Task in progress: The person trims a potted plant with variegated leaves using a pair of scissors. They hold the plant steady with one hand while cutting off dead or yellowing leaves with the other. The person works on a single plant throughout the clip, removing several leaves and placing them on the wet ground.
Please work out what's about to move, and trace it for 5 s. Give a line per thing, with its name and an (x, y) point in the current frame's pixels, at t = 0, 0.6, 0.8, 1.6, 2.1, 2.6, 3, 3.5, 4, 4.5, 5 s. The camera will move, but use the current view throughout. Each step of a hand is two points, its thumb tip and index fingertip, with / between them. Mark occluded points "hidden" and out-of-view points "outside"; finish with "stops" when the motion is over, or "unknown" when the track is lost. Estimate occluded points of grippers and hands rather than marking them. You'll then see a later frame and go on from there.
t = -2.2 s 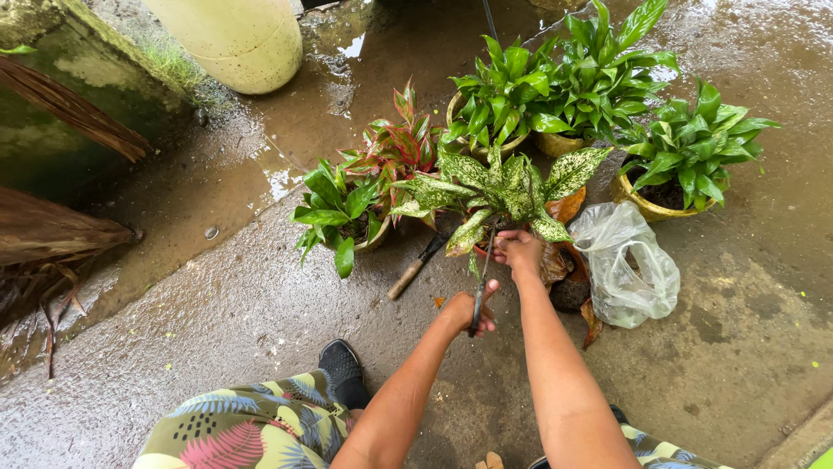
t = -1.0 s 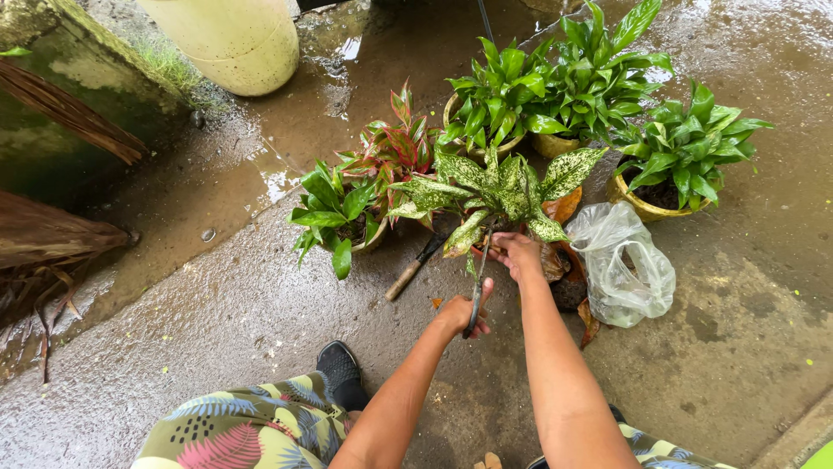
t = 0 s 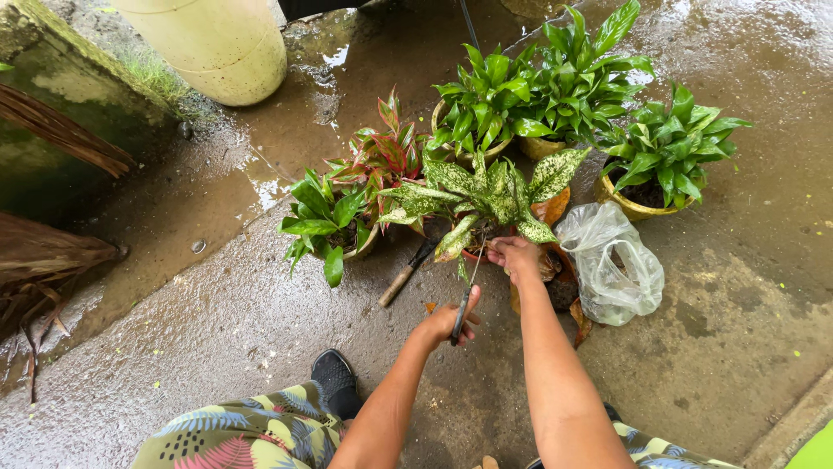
scissors with dark handles: (465, 301) (476, 305) (482, 297) stops
left hand: (476, 287)/(475, 325) (496, 306)/(481, 332) (498, 290)/(479, 325) stops

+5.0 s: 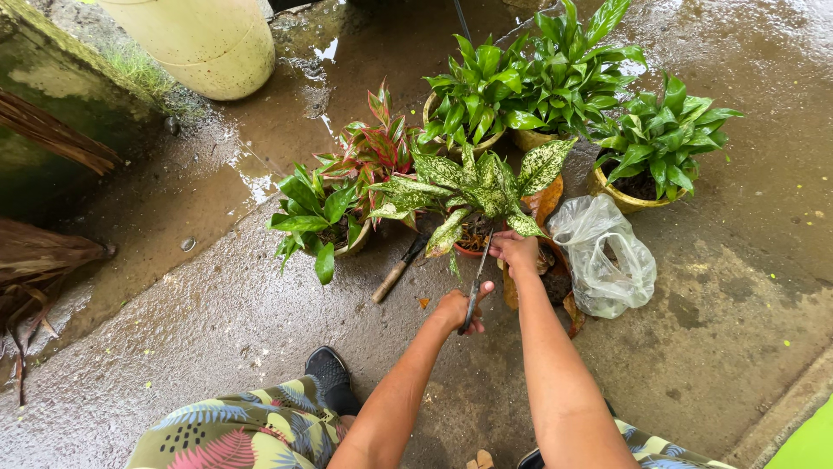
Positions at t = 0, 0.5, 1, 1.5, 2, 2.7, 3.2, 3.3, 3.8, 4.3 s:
scissors with dark handles: (474, 292) (471, 289) (473, 289) (472, 288) (470, 290) (466, 289) (432, 281) (434, 281) (437, 284) (441, 295)
left hand: (491, 281)/(476, 319) (485, 282)/(470, 317) (489, 285)/(468, 317) (492, 287)/(473, 317) (488, 288)/(464, 318) (481, 289)/(464, 316) (458, 275)/(421, 303) (457, 277)/(421, 305) (453, 280)/(440, 308) (457, 286)/(451, 319)
right hand: (494, 237)/(495, 237) (501, 234)/(504, 231) (494, 237)/(497, 234) (493, 238)/(495, 236) (498, 236)/(500, 232) (499, 237)/(500, 230) (512, 239)/(521, 241) (502, 253)/(520, 241) (509, 275)/(524, 247) (555, 227)/(562, 229)

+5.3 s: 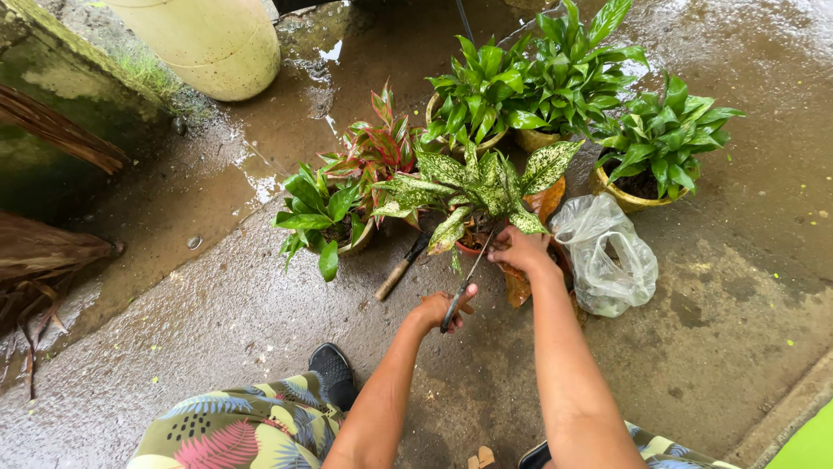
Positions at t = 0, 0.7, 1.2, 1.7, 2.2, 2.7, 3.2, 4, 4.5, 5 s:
scissors with dark handles: (461, 290) (447, 294) (440, 292) (452, 289) (460, 299) (456, 302) (457, 299) (464, 300) stops
potted plant with speckled leaves: (480, 198) (480, 198) (476, 200) (473, 203) (481, 215) stops
left hand: (475, 286)/(468, 315) (460, 281)/(458, 317) (454, 288)/(451, 316) (464, 297)/(449, 319) (474, 304)/(460, 330) (465, 299)/(460, 327) (471, 301)/(459, 327) (481, 295)/(467, 327) (478, 287)/(468, 324) (477, 288)/(468, 325)
right hand: (491, 260)/(502, 241) (487, 251)/(490, 244) (488, 244)/(494, 242) (482, 259)/(491, 249) (499, 264)/(507, 239) (496, 248)/(491, 251) stops

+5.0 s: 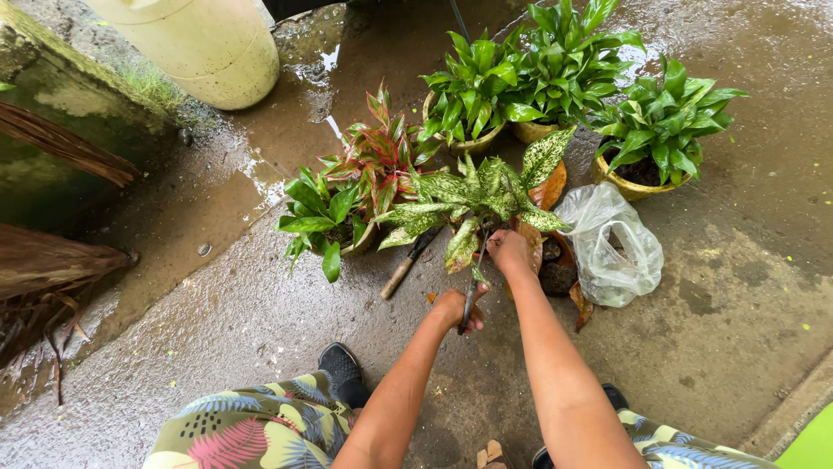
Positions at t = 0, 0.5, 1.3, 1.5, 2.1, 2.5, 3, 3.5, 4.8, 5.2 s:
scissors with dark handles: (471, 292) (436, 288) (407, 271) (412, 263) (426, 260) (419, 260) (440, 285) (441, 289) (460, 300) (467, 299)
yellowing speckled leaf: (461, 248) (461, 246) (486, 244) (492, 247) (502, 268) (517, 273) (517, 281) stops
left hand: (485, 282)/(477, 320) (459, 284)/(431, 315) (433, 283)/(397, 301) (439, 270)/(405, 291) (446, 270)/(418, 284) (439, 273)/(398, 280) (459, 288)/(424, 311) (453, 303)/(436, 319) (471, 304)/(456, 324) (483, 301)/(469, 329)
right hand: (490, 244)/(492, 241) (487, 226)/(482, 232) (500, 237)/(517, 224) (501, 238)/(518, 223) (505, 250)/(510, 235) (514, 233)/(516, 235) (498, 255)/(503, 250) (498, 252)/(496, 253) (493, 251)/(498, 244) (496, 249)/(498, 247)

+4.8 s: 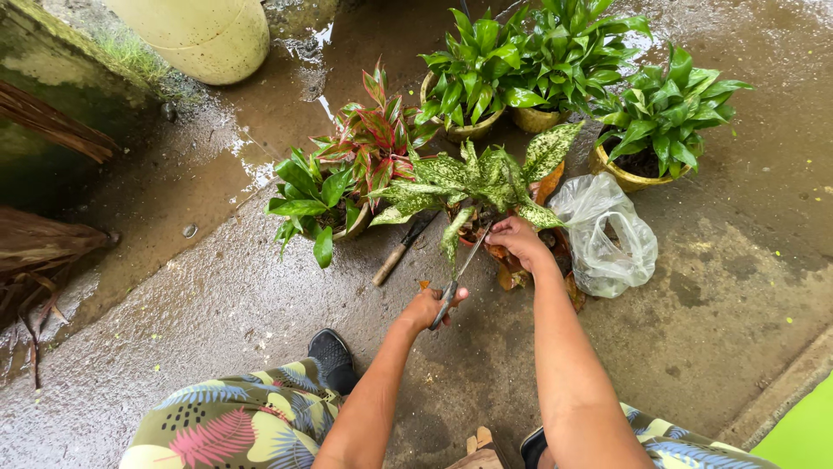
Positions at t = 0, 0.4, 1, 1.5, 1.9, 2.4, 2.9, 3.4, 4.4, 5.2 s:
left hand: (464, 291)/(448, 311) (476, 288)/(461, 316) (477, 283)/(462, 310) (466, 280)/(459, 310) (474, 283)/(461, 308) (477, 287)/(471, 304) (478, 277)/(467, 312) (476, 278)/(466, 307) (470, 278)/(462, 315) (479, 298)/(462, 319)
right hand: (487, 238)/(492, 231) (490, 236)/(492, 233) (487, 236)/(489, 233) (499, 225)/(504, 222) (491, 230)/(496, 225) (491, 233)/(494, 229) (490, 231)/(491, 227) (490, 231)/(491, 228) (488, 236)/(490, 225) (493, 228)/(494, 230)

